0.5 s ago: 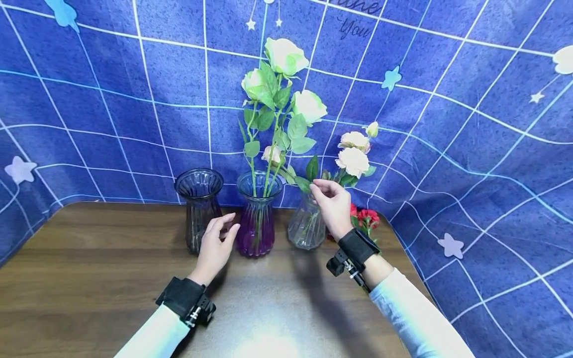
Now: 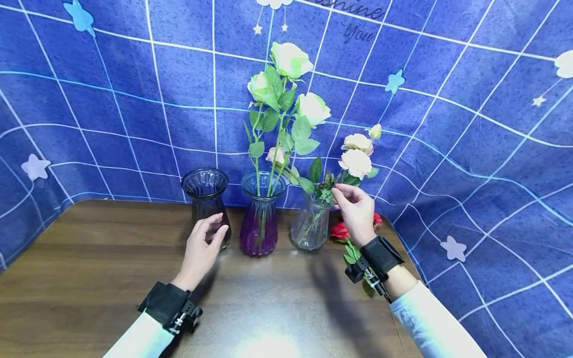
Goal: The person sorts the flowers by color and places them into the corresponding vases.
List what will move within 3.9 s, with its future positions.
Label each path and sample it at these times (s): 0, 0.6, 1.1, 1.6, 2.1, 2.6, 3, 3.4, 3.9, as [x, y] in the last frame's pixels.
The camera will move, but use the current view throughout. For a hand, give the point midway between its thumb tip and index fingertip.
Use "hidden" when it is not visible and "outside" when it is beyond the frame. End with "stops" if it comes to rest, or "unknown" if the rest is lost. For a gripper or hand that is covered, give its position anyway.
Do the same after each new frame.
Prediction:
left hand: [218, 221] [183, 211] [183, 198] [189, 198] stops
right hand: [329, 188] [355, 196] [367, 208] [374, 220] [384, 238] [385, 254] [378, 264] [374, 268] [371, 270]

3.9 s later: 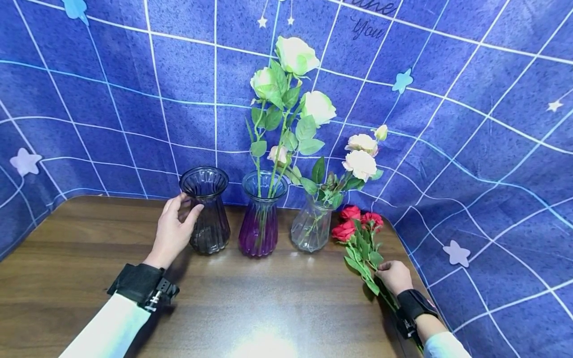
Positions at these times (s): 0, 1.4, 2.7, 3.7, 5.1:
red rose with leafy stem: [365, 244] [391, 220] [427, 166] [321, 112] [232, 64]
right hand: [373, 273] [394, 247] [408, 191] [310, 138] [224, 87]

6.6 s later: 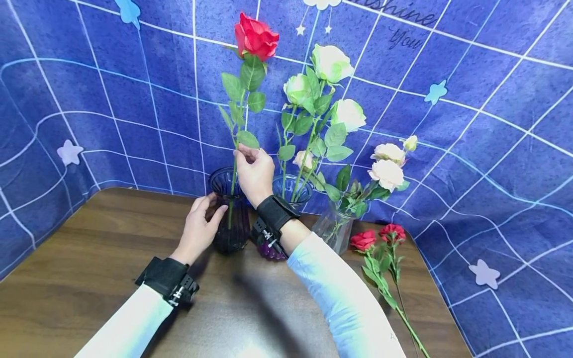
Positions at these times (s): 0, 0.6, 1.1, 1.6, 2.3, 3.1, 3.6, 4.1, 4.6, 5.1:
red rose with leafy stem: [240, 125] [238, 138] [236, 142] [234, 150] stops
right hand: [231, 147] [230, 162] [228, 166] [228, 166] [234, 161] [265, 169] [320, 175] [365, 192] [394, 220] [408, 255]

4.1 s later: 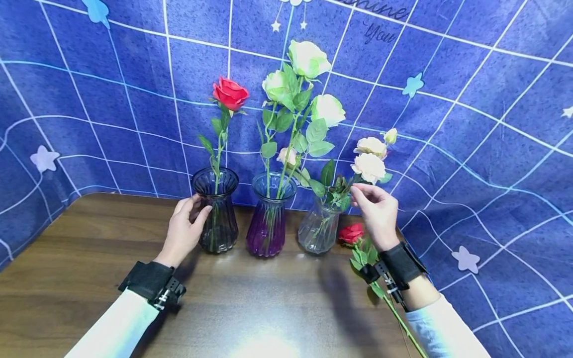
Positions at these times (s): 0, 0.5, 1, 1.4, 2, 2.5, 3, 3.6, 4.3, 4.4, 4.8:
red carnation with thin stem: [378, 255] [378, 255] [378, 255] [378, 255] [378, 255] [381, 255] [386, 257] [411, 245] [418, 230] [418, 224] [426, 208]
right hand: [347, 187] [377, 212] [392, 247] [389, 265] [381, 276] [380, 276] [383, 276] [402, 263] [403, 243] [403, 238] [404, 221]

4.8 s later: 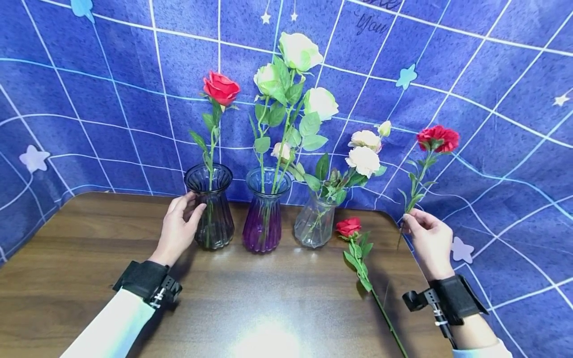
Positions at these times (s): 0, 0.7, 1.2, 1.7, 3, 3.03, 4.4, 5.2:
red carnation with thin stem: [413, 200] [378, 157] [338, 121] [288, 92] [233, 86] [234, 88] [228, 132] [222, 147]
right hand: [399, 214] [362, 176] [321, 143] [275, 110] [223, 105] [222, 106] [217, 150] [211, 158]

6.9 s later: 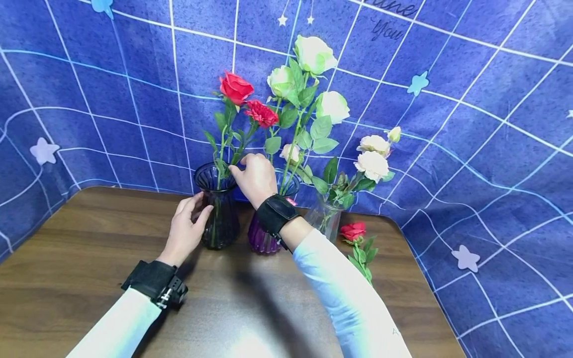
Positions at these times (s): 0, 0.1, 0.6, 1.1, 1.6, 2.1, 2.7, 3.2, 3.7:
right hand: [229, 165] [231, 165] [236, 165] [260, 171] [301, 176] [336, 183] [379, 217] [378, 254] [367, 273]

